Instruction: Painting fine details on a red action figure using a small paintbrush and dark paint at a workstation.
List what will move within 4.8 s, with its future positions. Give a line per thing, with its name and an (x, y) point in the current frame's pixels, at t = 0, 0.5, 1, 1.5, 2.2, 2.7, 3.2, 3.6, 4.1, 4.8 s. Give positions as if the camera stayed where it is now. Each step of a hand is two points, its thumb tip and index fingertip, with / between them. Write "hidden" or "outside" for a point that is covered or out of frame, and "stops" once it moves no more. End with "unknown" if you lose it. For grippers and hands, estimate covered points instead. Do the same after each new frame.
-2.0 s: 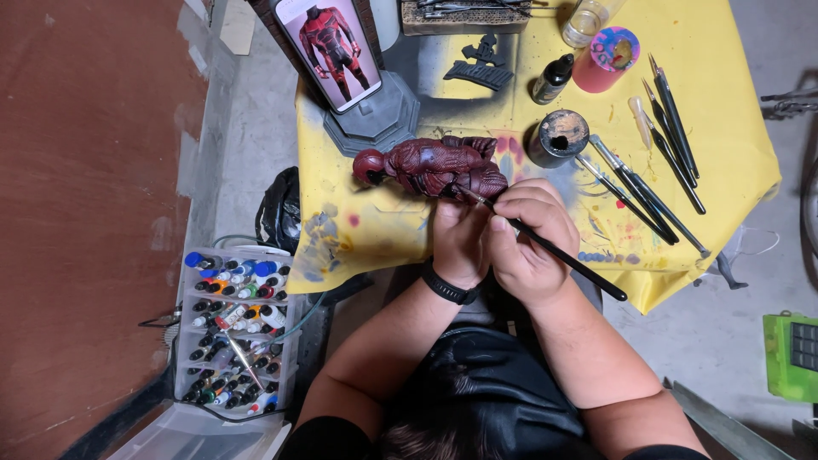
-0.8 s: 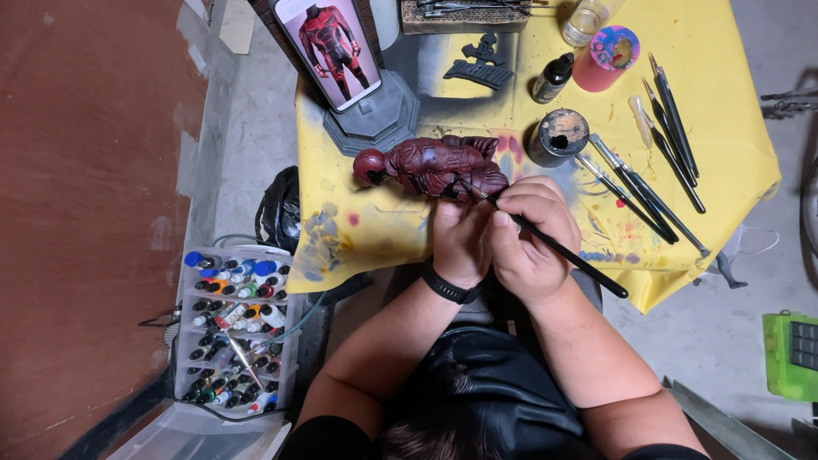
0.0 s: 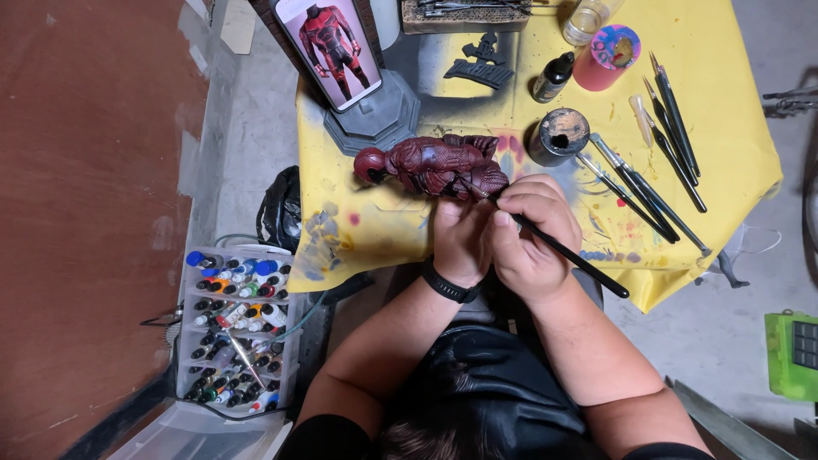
dark red action figure: (432, 165) (432, 165) (432, 164) (432, 165) (438, 158) (444, 156) (466, 161) (472, 153) (489, 170) (481, 179)
long black paintbrush: (548, 239) (547, 238) (548, 238) (548, 244) (574, 257) (594, 256) (657, 241) (609, 240) (626, 255) (595, 251)
left hand: (496, 194)/(492, 185) (496, 194)/(491, 183) (496, 193)/(496, 183) (496, 195)/(495, 177) (504, 203)/(498, 191) (499, 206)/(489, 174) (513, 206)/(486, 164) (504, 201)/(487, 166) (501, 222)/(495, 216) (511, 228)/(495, 232)
right hand: (497, 208)/(500, 204) (498, 208)/(500, 205) (498, 208)/(501, 204) (496, 211)/(499, 208) (520, 228)/(521, 224) (544, 226)/(547, 220) (609, 211)/(612, 206) (565, 210)/(568, 207) (567, 229)/(581, 221) (544, 224)/(555, 218)

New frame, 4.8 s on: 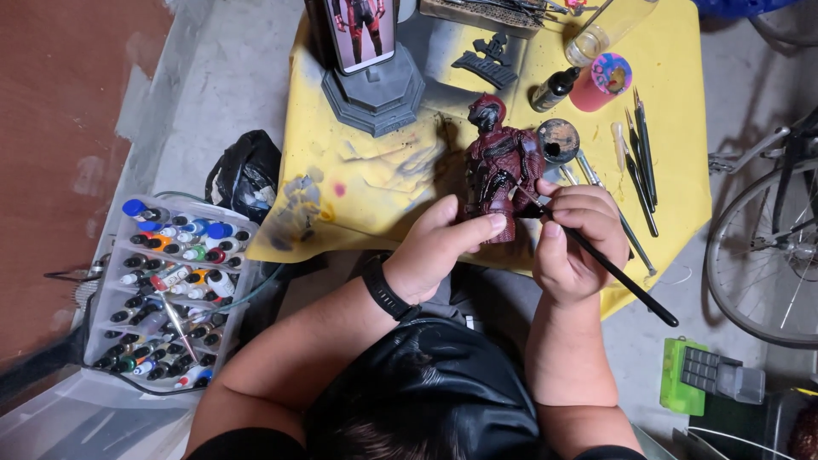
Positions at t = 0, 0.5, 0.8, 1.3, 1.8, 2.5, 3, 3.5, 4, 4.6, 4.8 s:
dark red action figure: (496, 166) (496, 164) (495, 163) (495, 163) (495, 161) (482, 141) (470, 128) (479, 135) (477, 145) (486, 145) (489, 145)
long black paintbrush: (592, 250) (587, 250) (588, 250) (590, 249) (591, 250) (654, 225) (613, 192) (648, 234) (618, 266) (597, 267) (589, 267)
left hand: (520, 217)/(498, 221) (522, 212)/(501, 214) (518, 211)/(497, 215) (517, 209)/(496, 213) (512, 212)/(494, 215) (497, 207)/(473, 201) (484, 192)/(465, 174) (482, 196)/(467, 171) (474, 207)/(475, 166) (478, 205)/(484, 169) (480, 204)/(486, 171)
right hand: (548, 219)/(557, 215) (542, 215)/(551, 212) (543, 214)/(551, 212) (542, 213)/(552, 213) (543, 214)/(552, 214) (617, 194)/(622, 194) (582, 170)/(585, 166) (604, 199)/(609, 201) (570, 239)/(573, 234) (544, 232)/(547, 229) (539, 229)/(541, 226)

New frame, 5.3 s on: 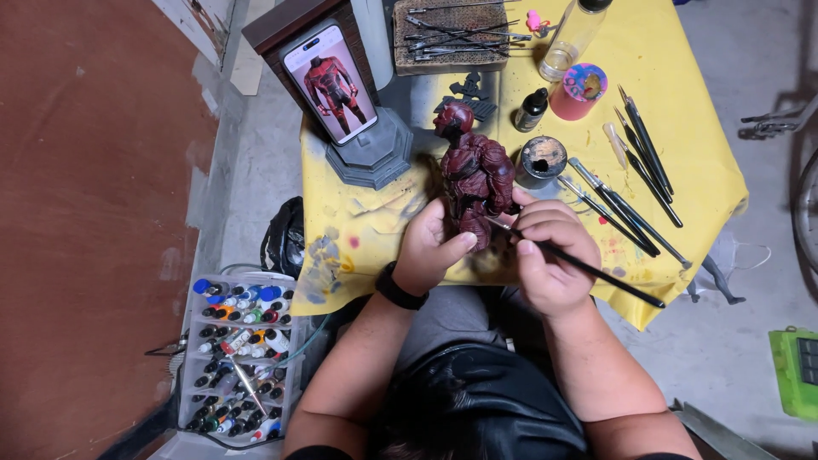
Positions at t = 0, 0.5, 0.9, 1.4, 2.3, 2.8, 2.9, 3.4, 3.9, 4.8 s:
dark red action figure: (470, 172) (465, 171) (462, 167) (457, 165) stops
long black paintbrush: (574, 262) (622, 237) (614, 221) (606, 223) (604, 217) stops
left hand: (477, 231)/(475, 206) (482, 228)/(448, 211) (478, 227)/(442, 208) (468, 224)/(437, 212) (480, 220)/(449, 199) (480, 222)/(447, 200) (480, 222)/(447, 200) (479, 223)/(447, 202) (481, 220)/(446, 200) (474, 217)/(436, 198)
right hand: (522, 237)/(525, 233) (582, 227)/(591, 221) (585, 216)/(590, 208) (576, 222)/(578, 216) (572, 218)/(575, 210) stops

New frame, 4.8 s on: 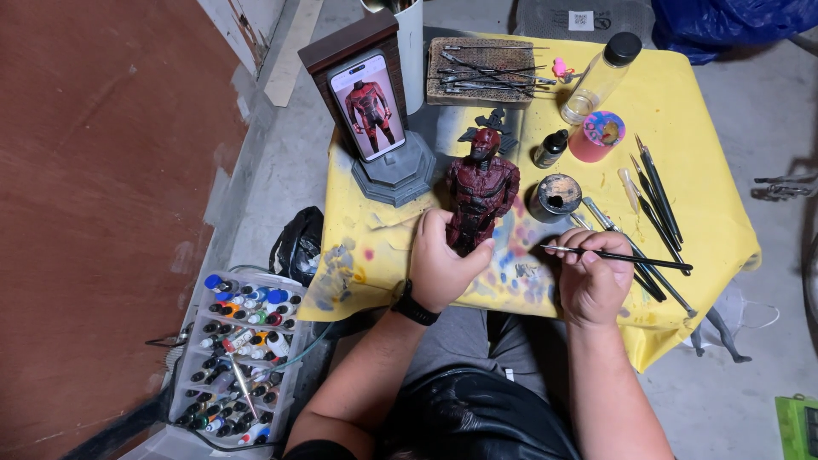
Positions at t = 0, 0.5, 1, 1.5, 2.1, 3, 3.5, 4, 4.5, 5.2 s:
dark red action figure: (479, 188) (481, 190) (482, 190) (482, 190) (482, 190) (462, 192) (477, 201) (489, 199) (502, 210) (504, 281)
long black paintbrush: (616, 257) (615, 256) (614, 255) (614, 255) (615, 255) (562, 290) (535, 284) (545, 283) (582, 293) (630, 283)
left hand: (487, 244)/(453, 221) (487, 244)/(453, 223) (487, 245)/(453, 223) (488, 246)/(454, 225) (488, 246)/(454, 223) (478, 239)/(471, 222) (501, 249)/(491, 226) (512, 256)/(495, 233) (455, 244)/(466, 242) (438, 249)/(464, 235)
right hand: (584, 254)/(587, 246) (583, 254)/(586, 246) (582, 253)/(585, 245) (582, 253)/(585, 245) (583, 253)/(586, 245) (540, 267)/(548, 255) (487, 271)/(522, 254) (502, 272)/(538, 257) (538, 281)/(573, 254) (581, 306)/(580, 265)

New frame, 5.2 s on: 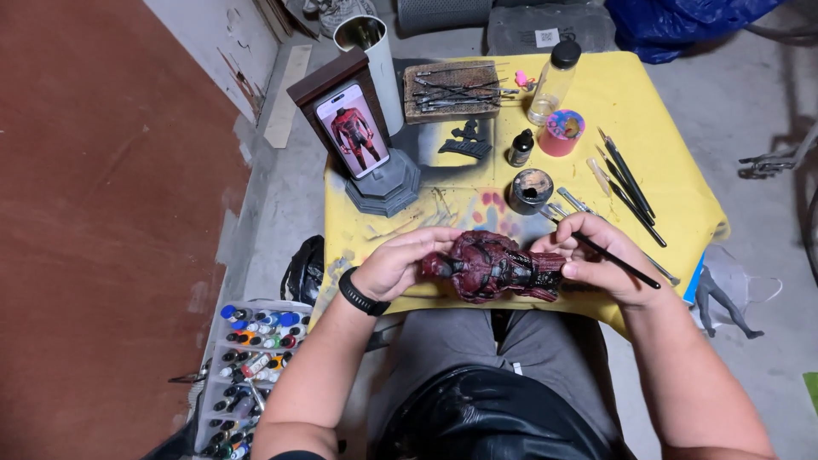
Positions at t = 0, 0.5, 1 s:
long black paintbrush: (599, 250) (586, 216) (567, 187)
left hand: (431, 248)/(454, 233) (466, 291)/(497, 269) (471, 288)/(488, 252)
right hand: (560, 277)/(555, 242) (554, 248)/(539, 230) (531, 218)/(514, 195)

